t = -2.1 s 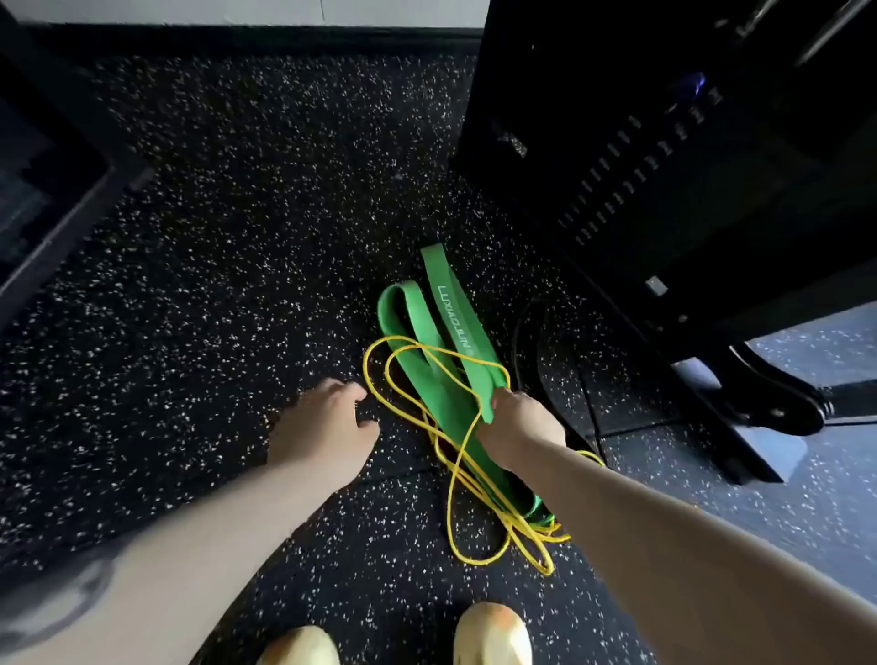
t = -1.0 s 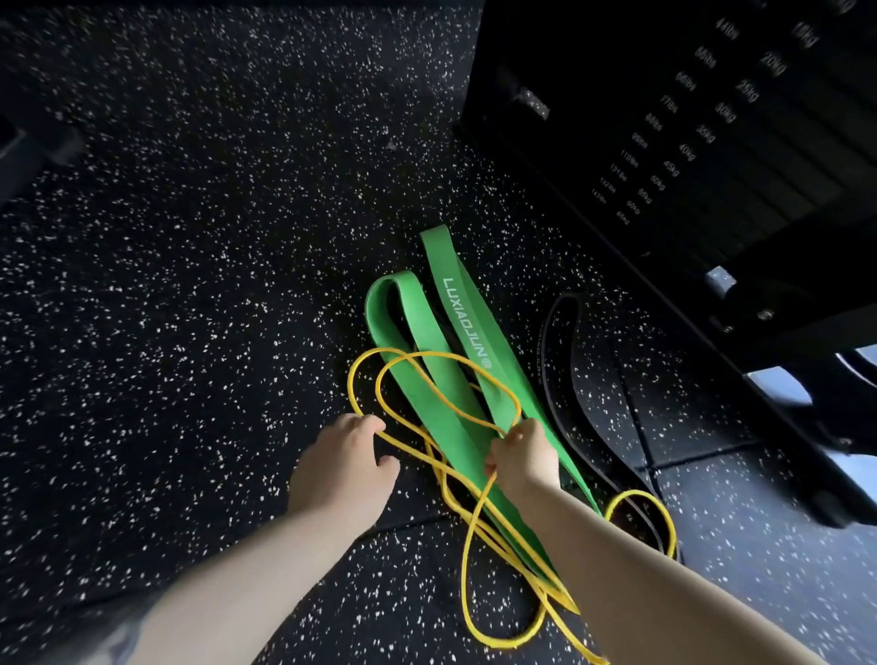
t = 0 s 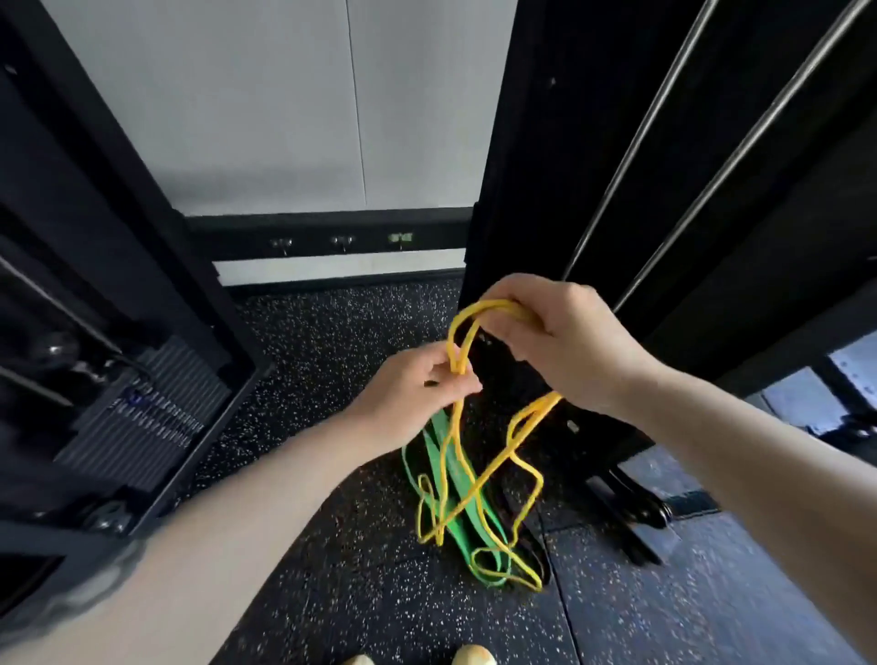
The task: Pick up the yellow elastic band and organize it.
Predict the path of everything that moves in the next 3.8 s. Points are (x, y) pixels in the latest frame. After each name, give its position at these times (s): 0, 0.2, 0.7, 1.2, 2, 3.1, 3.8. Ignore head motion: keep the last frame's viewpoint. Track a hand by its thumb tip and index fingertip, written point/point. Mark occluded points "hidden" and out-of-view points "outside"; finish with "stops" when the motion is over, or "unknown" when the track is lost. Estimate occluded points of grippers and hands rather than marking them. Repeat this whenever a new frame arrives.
yellow elastic band: (486, 459) (514, 437) (454, 394) (366, 396) (395, 362) (402, 318) (368, 428)
left hand: (475, 383)/(472, 390) (440, 262)/(445, 286) (390, 202)/(345, 230) (384, 45)/(353, 96) (445, 271)/(488, 335) (447, 292)/(412, 315) (457, 281)/(428, 282)
right hand: (483, 314)/(476, 317) (526, 253)/(529, 269) (527, 141)/(587, 175) (438, 153)/(458, 201) outside (552, 382)/(571, 301) (450, 208)/(380, 172)

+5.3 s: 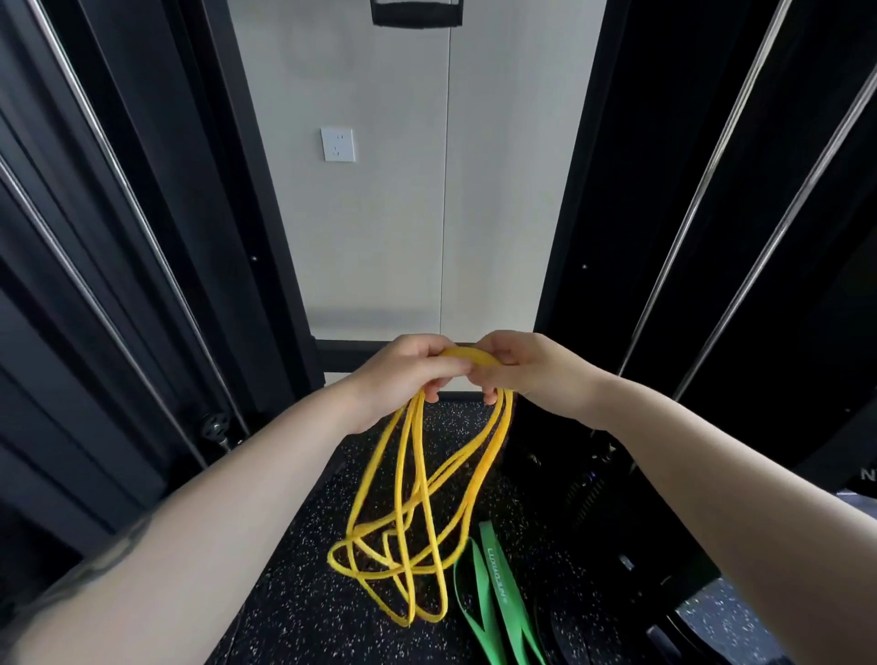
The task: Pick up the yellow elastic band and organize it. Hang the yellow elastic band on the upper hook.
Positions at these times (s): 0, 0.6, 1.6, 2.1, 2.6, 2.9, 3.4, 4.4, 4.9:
yellow elastic band: (425, 487) (463, 449) (447, 455) (452, 468) (452, 450) (447, 443) (447, 476) (431, 443) (479, 341)
left hand: (473, 361)/(462, 379) (455, 387)/(444, 369) (458, 355)/(444, 355) (452, 370)/(441, 359) (462, 335)/(454, 333) (461, 342)/(449, 331) (435, 348)/(447, 348) (438, 329)/(440, 314) (464, 231)/(467, 226)
right hand: (469, 374)/(465, 371) (464, 364)/(463, 369) (453, 367)/(462, 353) (458, 351)/(462, 340) (460, 368)/(465, 344) (468, 345)/(462, 334) (446, 322)/(452, 331) (446, 332)/(435, 338) (481, 225)/(473, 248)

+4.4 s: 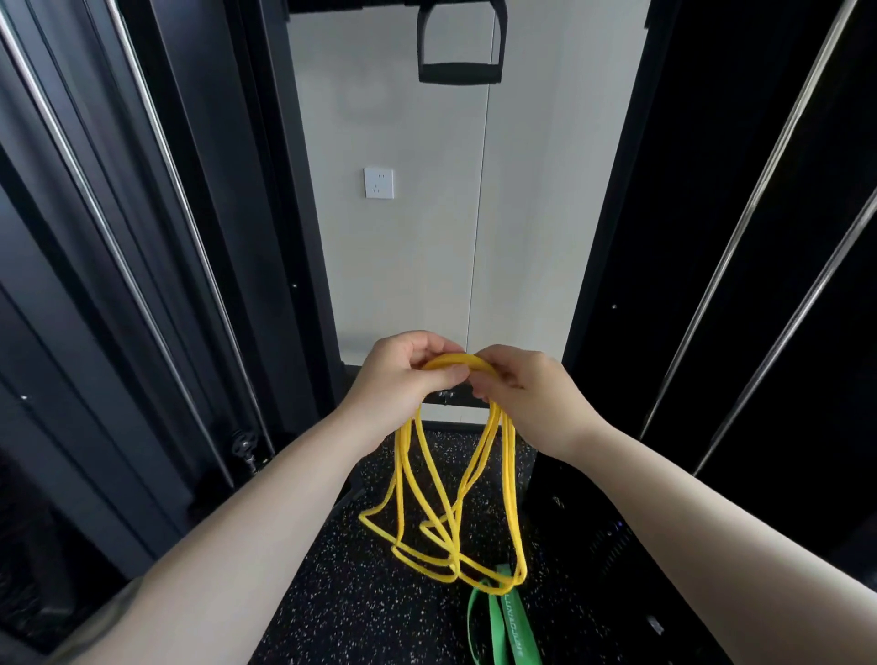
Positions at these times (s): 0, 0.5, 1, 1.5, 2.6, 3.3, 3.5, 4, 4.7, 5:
yellow elastic band: (455, 480) (509, 375) (482, 195) (488, 150) (526, 101) (536, 109) (539, 102) (528, 116) stops
left hand: (467, 368)/(469, 353) (496, 276)/(499, 271) (489, 127)/(490, 122) (504, 36)/(503, 35) outside outside outside outside outside outside
right hand: (474, 372)/(463, 376) (512, 271)/(504, 292) (510, 117)/(498, 131) (520, 34)/(512, 43) outside outside outside outside outside outside

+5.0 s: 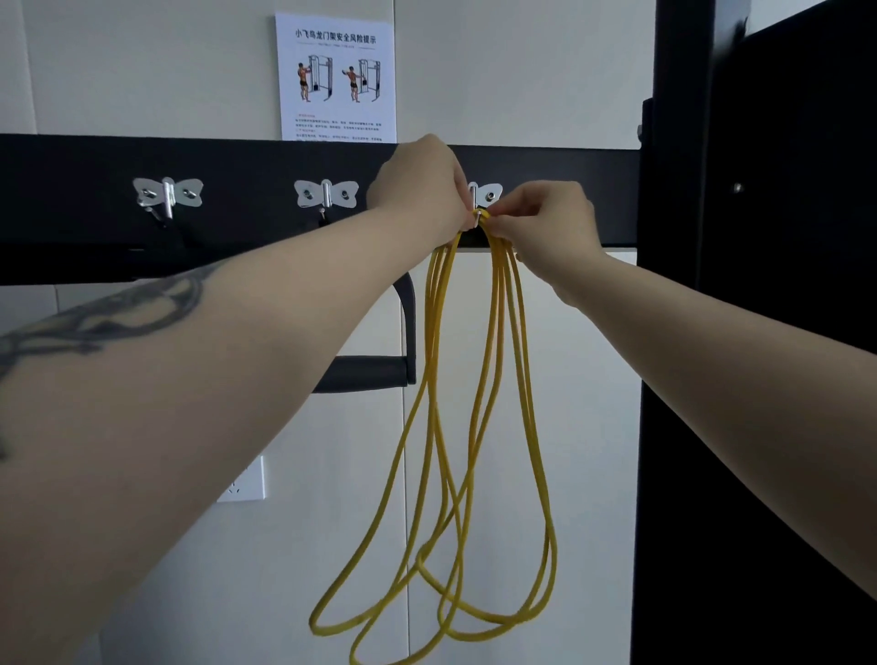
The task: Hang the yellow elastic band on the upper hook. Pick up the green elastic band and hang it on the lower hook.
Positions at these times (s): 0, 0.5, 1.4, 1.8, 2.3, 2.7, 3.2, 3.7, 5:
yellow elastic band: (469, 446) (496, 457) (496, 610) stops
left hand: (480, 209)/(464, 200) (461, 225)/(460, 213) outside outside unknown
right hand: (490, 213)/(487, 208) (489, 223)/(492, 200) outside unknown

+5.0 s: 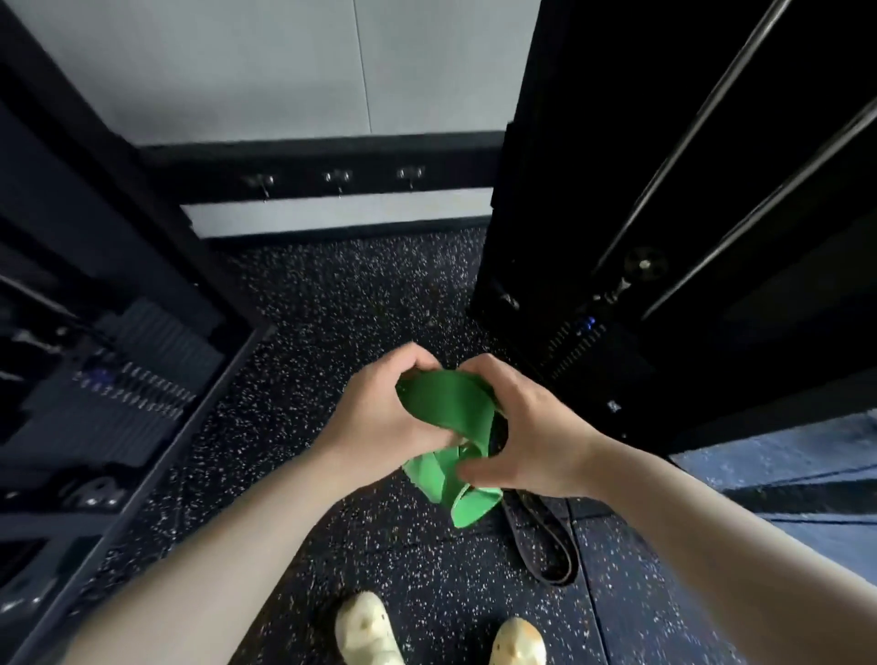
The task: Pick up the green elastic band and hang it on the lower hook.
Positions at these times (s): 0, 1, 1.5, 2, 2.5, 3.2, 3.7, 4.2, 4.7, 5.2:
green elastic band: (449, 439) (350, 258) (407, 257) (421, 232) (417, 236) (421, 260) (420, 255) (421, 260) (412, 259) (412, 259)
left hand: (458, 445)/(447, 393) (248, 126)/(228, 31) (362, 133)/(352, 104) (416, 166)/(390, 154) (408, 191)/(396, 178) (405, 206)/(389, 196) (408, 199)/(399, 194) (408, 201)/(404, 192) (401, 230)/(399, 217) (456, 370)/(454, 357)
right hand: (454, 469)/(450, 391) (306, 108)/(252, 3) (417, 82)/(391, 16) (408, 164)/(421, 138) (415, 178)/(425, 172) (424, 200)/(425, 189) (405, 189)/(412, 186) (414, 195)/(414, 185) (443, 227)/(446, 219) (499, 380)/(496, 370)

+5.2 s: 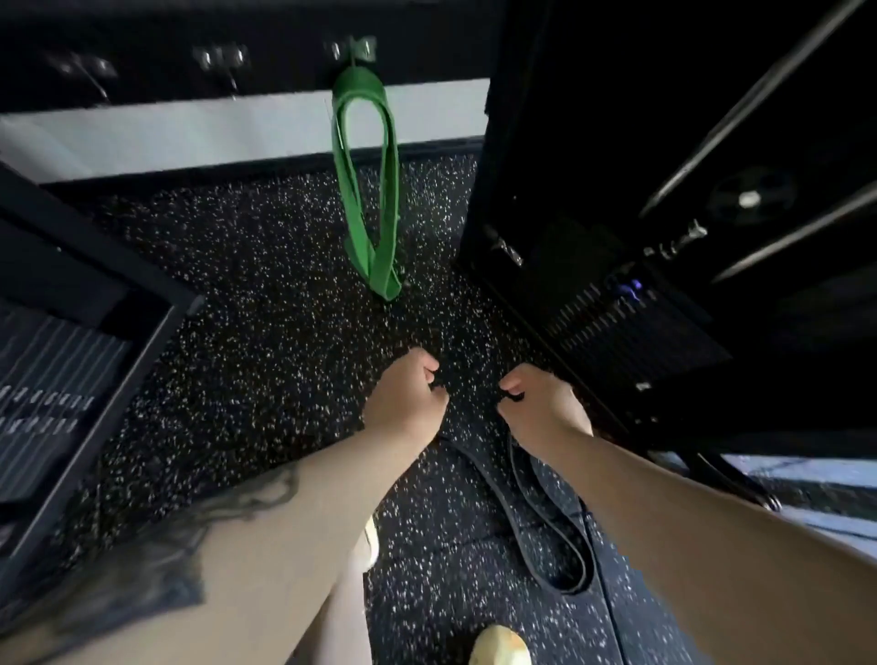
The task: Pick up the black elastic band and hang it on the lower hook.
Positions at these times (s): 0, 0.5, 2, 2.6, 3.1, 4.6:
black elastic band: (541, 521) (541, 521) (544, 629) hidden hidden hidden
left hand: (441, 385)/(438, 362) (456, 539)/(459, 519) outside/(535, 637) unknown
right hand: (508, 397)/(502, 379) (533, 555)/(522, 534) (531, 586)/(521, 569) unknown

